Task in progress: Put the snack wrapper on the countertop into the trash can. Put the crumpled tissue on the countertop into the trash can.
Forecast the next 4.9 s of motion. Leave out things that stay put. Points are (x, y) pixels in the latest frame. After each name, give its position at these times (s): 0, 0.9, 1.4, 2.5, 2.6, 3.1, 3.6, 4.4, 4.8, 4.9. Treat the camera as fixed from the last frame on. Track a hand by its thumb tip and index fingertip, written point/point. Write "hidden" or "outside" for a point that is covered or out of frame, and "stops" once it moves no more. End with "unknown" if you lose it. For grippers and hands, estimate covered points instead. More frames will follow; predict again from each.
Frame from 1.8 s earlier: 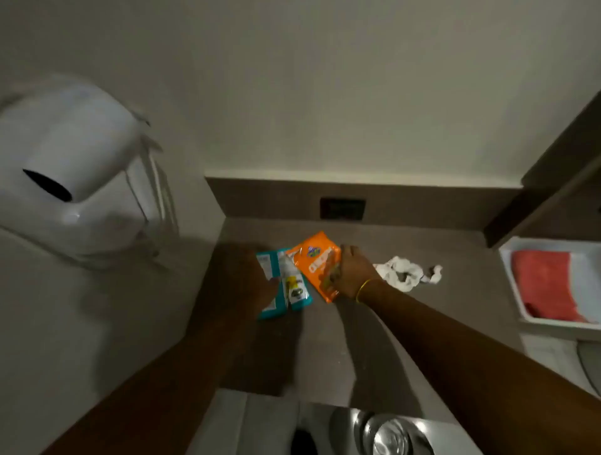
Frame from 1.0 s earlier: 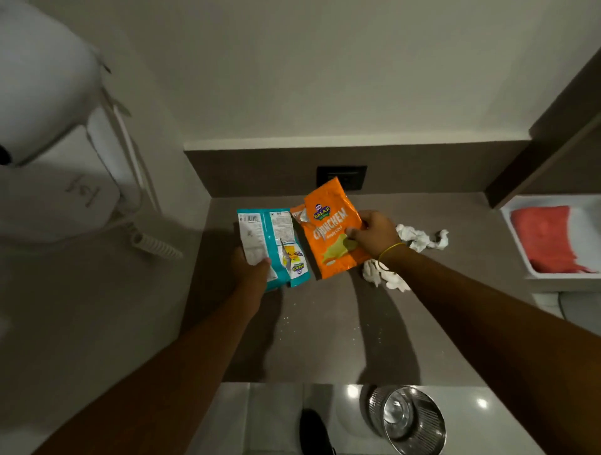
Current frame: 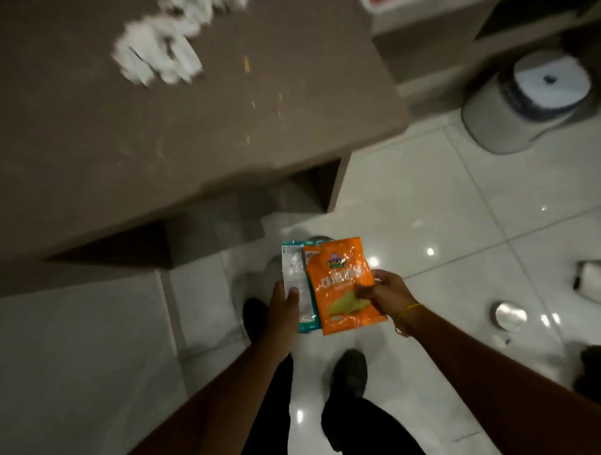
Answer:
orange snack wrapper: (342, 284) (324, 271) (314, 278) stops
teal snack wrapper: (299, 284) (308, 275) (312, 271) stops
crumpled white tissue: (164, 42) (164, 42) (164, 42) (186, 27) (188, 26) (178, 30) (181, 18) (317, 278) (319, 268) (318, 273)
left hand: (293, 287)/(294, 282) (324, 273)/(310, 247) (309, 289)/(300, 256) (153, 69)/(158, 45) (155, 69)/(158, 45) (99, 26)/(113, 13) outside (305, 273)/(299, 273) (320, 271)/(312, 266) (321, 282)/(314, 268)
right hand: (356, 293)/(357, 283) (312, 279)/(341, 250) (313, 274)/(331, 250) (179, 67)/(178, 64) (188, 57)/(184, 53) (221, 1)/outside (237, 22)/(226, 5) (333, 273)/(340, 270) (320, 277)/(325, 260) (319, 282)/(323, 260)

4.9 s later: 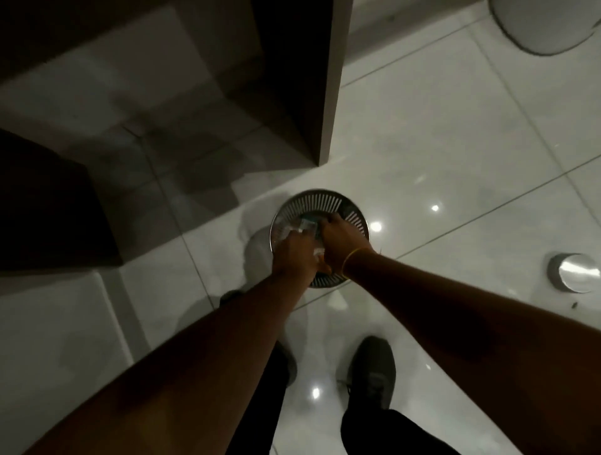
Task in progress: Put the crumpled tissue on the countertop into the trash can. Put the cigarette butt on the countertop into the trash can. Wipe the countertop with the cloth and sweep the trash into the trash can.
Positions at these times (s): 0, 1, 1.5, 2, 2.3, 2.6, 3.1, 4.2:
crumpled white tissue: (315, 246) (304, 231) (297, 222) stops

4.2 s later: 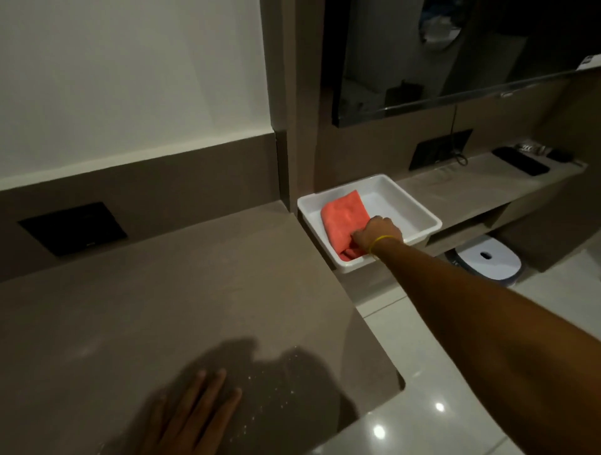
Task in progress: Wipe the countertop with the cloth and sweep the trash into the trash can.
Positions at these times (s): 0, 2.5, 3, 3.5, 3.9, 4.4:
red cloth: (346, 223) hidden hidden outside (127, 336) (115, 414)

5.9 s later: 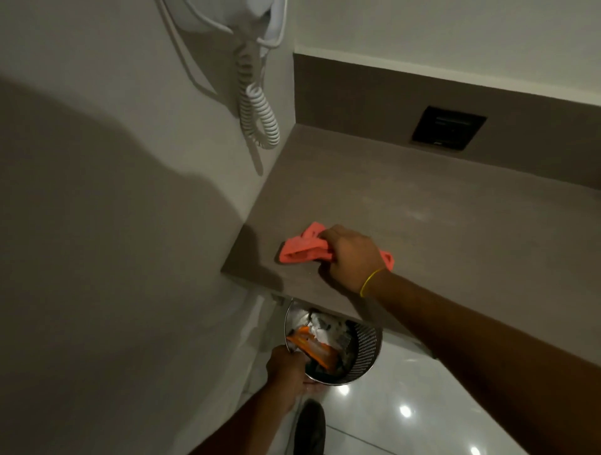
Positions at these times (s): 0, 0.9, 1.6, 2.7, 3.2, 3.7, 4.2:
red cloth: (316, 247) (320, 185) (284, 349) outside outside outside outside
round metal trash can: (332, 341) (312, 338) (305, 344) (423, 448) (449, 444) hidden hidden
left hand: (304, 355)/(303, 356) (289, 354)/(288, 358) (286, 363)/(288, 349) (399, 454)/(396, 448) unknown
right hand: (326, 267)/(322, 241) (318, 190)/(328, 193) (284, 353)/(279, 340) outside/(421, 436) unknown

